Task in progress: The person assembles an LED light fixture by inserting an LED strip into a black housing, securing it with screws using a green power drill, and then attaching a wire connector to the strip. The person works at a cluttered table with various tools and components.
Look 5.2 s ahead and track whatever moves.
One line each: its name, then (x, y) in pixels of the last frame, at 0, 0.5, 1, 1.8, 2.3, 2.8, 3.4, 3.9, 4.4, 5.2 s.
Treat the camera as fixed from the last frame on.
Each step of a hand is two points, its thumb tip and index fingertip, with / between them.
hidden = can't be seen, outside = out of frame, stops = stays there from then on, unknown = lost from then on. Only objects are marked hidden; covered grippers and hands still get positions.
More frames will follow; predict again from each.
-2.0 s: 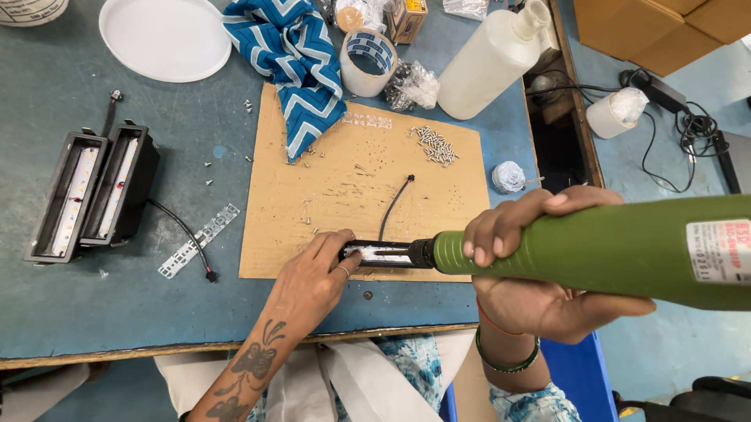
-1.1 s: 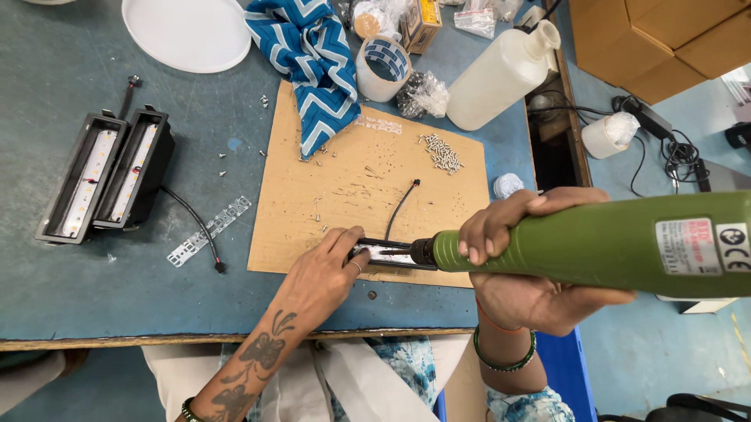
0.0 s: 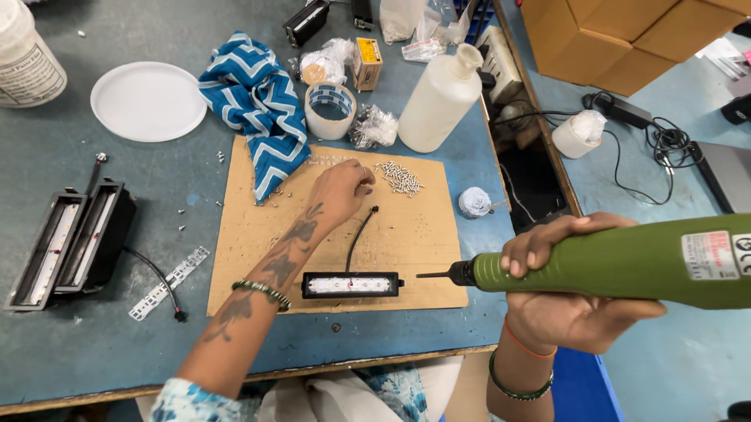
green electric screwdriver: (628, 264) (629, 269) (626, 270) (614, 293) (585, 313) (573, 314) (567, 304) (497, 257) (461, 244) (457, 253)
small silver screw: hidden hidden hidden (343, 301) (357, 318) (354, 320) (329, 312) hidden hidden hidden
left hand: (367, 188)/(368, 183) (373, 167)/(372, 166) (376, 172)/(373, 170) (336, 300)/(328, 294) (350, 330)/(353, 319) (347, 325)/(350, 314) (351, 319)/(323, 292) (329, 294)/(308, 251) (325, 295)/(307, 247) (329, 295)/(312, 256)
right hand: (678, 317)/(577, 234) (666, 318)/(581, 228) (664, 320)/(576, 231) (737, 343)/(584, 267) (711, 369)/(556, 284) (690, 367)/(547, 284) (683, 360)/(538, 277) (563, 313)/(461, 233) (511, 296)/(429, 217) (509, 307)/(426, 220)

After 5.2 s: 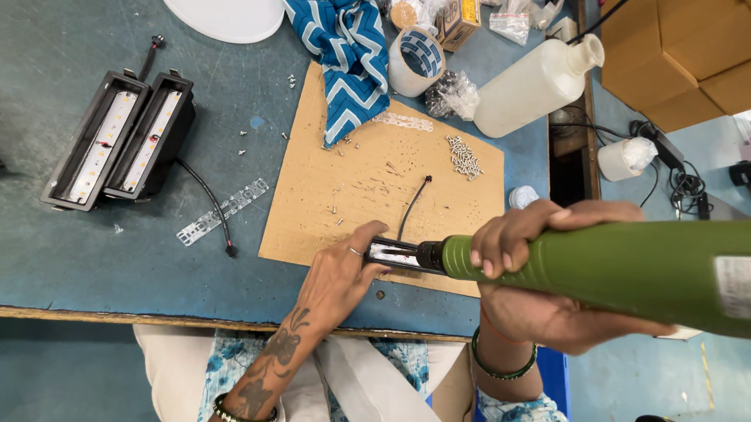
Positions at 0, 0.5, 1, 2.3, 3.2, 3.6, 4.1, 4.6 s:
green electric screwdriver: (613, 266) (694, 299) (669, 300) (641, 292) (675, 296) (659, 290) (684, 295) (696, 306)
left hand: (386, 267)/(379, 224) (382, 273)/(383, 234) (374, 269)/(396, 243) (372, 268)/(398, 240) (371, 269)/(407, 245) (369, 268)/(405, 240) stops
right hand: (683, 336)/(569, 223) outside/(643, 263) (728, 371)/(615, 258) (707, 365)/(586, 247) (736, 368)/(624, 252) (710, 361)/(613, 249) (747, 367)/(629, 254) outside/(646, 262)

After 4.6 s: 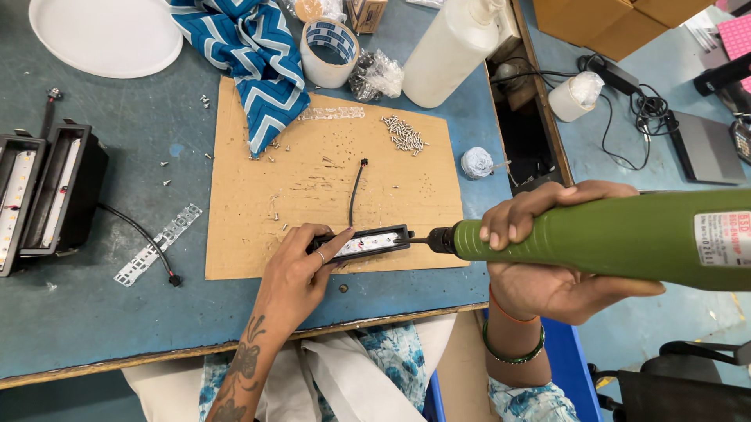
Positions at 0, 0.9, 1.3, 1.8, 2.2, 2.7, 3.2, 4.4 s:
green electric screwdriver: (616, 238) (607, 245) (626, 216) (648, 223) (636, 209) (647, 186) (623, 178) (647, 158)
black LED light housing with wire: (363, 244) (366, 245) (360, 249) (356, 244) (322, 221) (320, 225) (326, 229) (320, 255)
left hand: (329, 267)/(351, 229) (325, 267)/(352, 230) (329, 271)/(338, 217) (314, 259)/(319, 236) (301, 252)/(282, 227) (300, 253)/(282, 231) (304, 258)/(288, 233) (293, 245)/(284, 225)
right hand: (682, 300)/(567, 204) (679, 312)/(550, 211) (664, 271)/(554, 183) (714, 274)/(609, 204) (697, 246)/(610, 181) (722, 209)/(629, 159) (676, 183)/(611, 167) (689, 175)/(615, 129)

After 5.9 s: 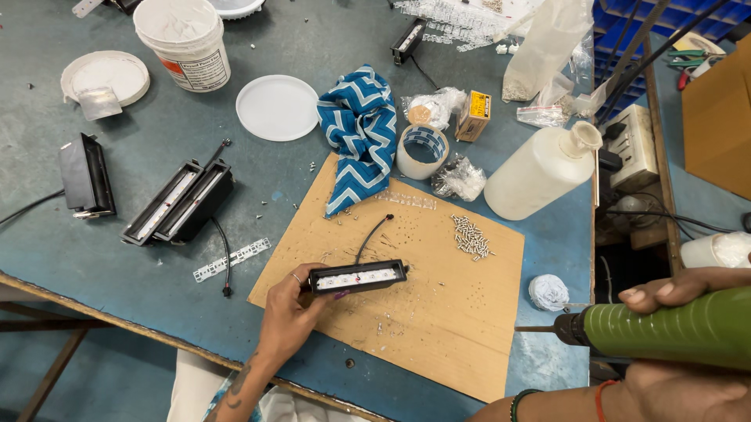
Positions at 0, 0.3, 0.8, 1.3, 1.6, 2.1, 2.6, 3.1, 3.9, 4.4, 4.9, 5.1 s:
green electric screwdriver: (698, 329) (673, 321) (613, 316) (606, 306) (606, 303) (606, 303) (608, 303) (613, 306) (649, 313) (655, 326) (571, 387) (571, 387)
black LED light housing with wire: (358, 278) (340, 276) (305, 269) (311, 285) (318, 298) (315, 304) (312, 299) (308, 294) (317, 271) (304, 268) (300, 271) (296, 277)
left hand: (334, 294)/(329, 272) (316, 291)/(309, 265) (266, 289)/(252, 258) (259, 295)/(256, 264) (268, 307)/(264, 273) (270, 315)/(263, 281) (269, 313)/(259, 278) (273, 315)/(257, 280) (296, 286)/(293, 261) (288, 286)/(277, 266) (286, 287)/(273, 267) (281, 295)/(268, 271)
right hand: (737, 362)/(699, 292) (721, 337)/(685, 279) (673, 278)/(640, 237) (666, 272)/(631, 234) (663, 270)/(630, 233) (666, 265)/(630, 230) (677, 267)/(639, 231) (680, 270)/(641, 233) (708, 359)/(665, 264) (649, 344)/(676, 291) (358, 243)/(357, 231) (331, 255)/(328, 242)

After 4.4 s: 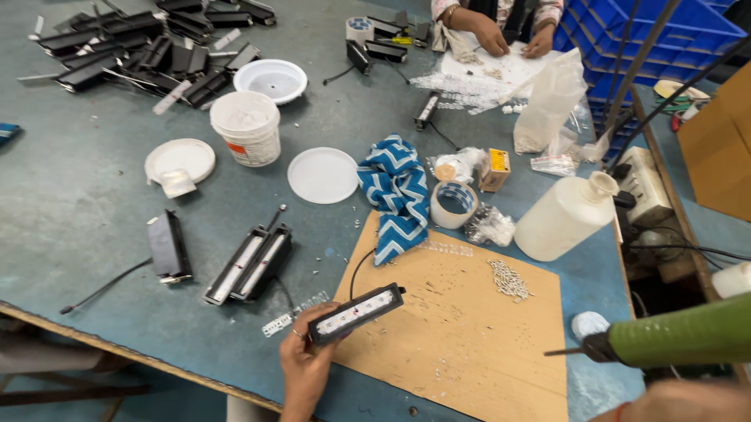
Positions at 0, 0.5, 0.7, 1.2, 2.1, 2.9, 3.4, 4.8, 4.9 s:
green electric screwdriver: (698, 333) (623, 376) stops
black LED light housing with wire: (357, 313) (356, 316) (354, 321) (344, 325) (347, 316) (336, 323) (332, 328) (351, 315) (354, 314)
blue zigzag cloth: (394, 193) (394, 193) (394, 193) (394, 193) (394, 193) (352, 239) (357, 238) (365, 226) (372, 224)
right hand: (696, 349)/(709, 305) (423, 284)/(425, 273) (398, 297)/(397, 285) (398, 314)/(398, 302) (399, 242)/(400, 232) (359, 330)/(334, 322) (364, 324)/(341, 320) (395, 278)/(390, 266) (421, 264)/(422, 253)

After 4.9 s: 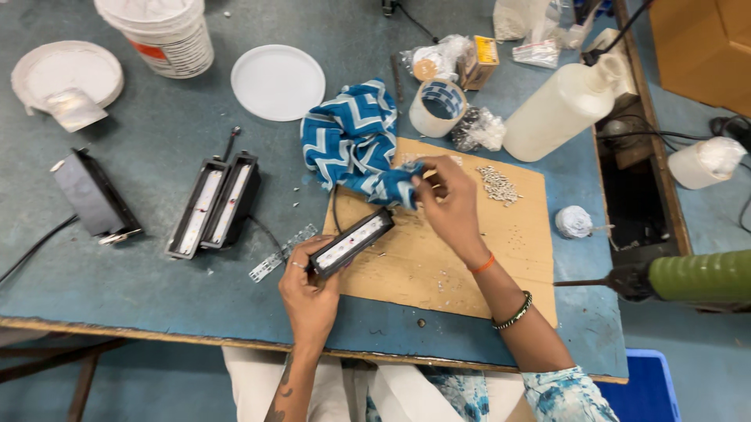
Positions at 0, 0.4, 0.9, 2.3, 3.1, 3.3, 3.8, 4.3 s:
black LED light housing with wire: (351, 243) (352, 243) (356, 243) (341, 255) (351, 244) (351, 244) (353, 246) (360, 249)
left hand: (342, 261)/(330, 245) (347, 258)/(332, 245) (346, 257)/(334, 243) (342, 262)/(335, 241) (344, 266)/(336, 236) (341, 253)/(336, 234) (346, 244)/(342, 246) (349, 244)/(349, 237)
right hand: (415, 181)/(416, 170) (406, 190)/(413, 164) (398, 215)/(418, 223) (360, 260)/(345, 248) (370, 236)/(369, 227) (369, 234)/(367, 229) (376, 240)/(370, 225) (371, 251)/(367, 238)

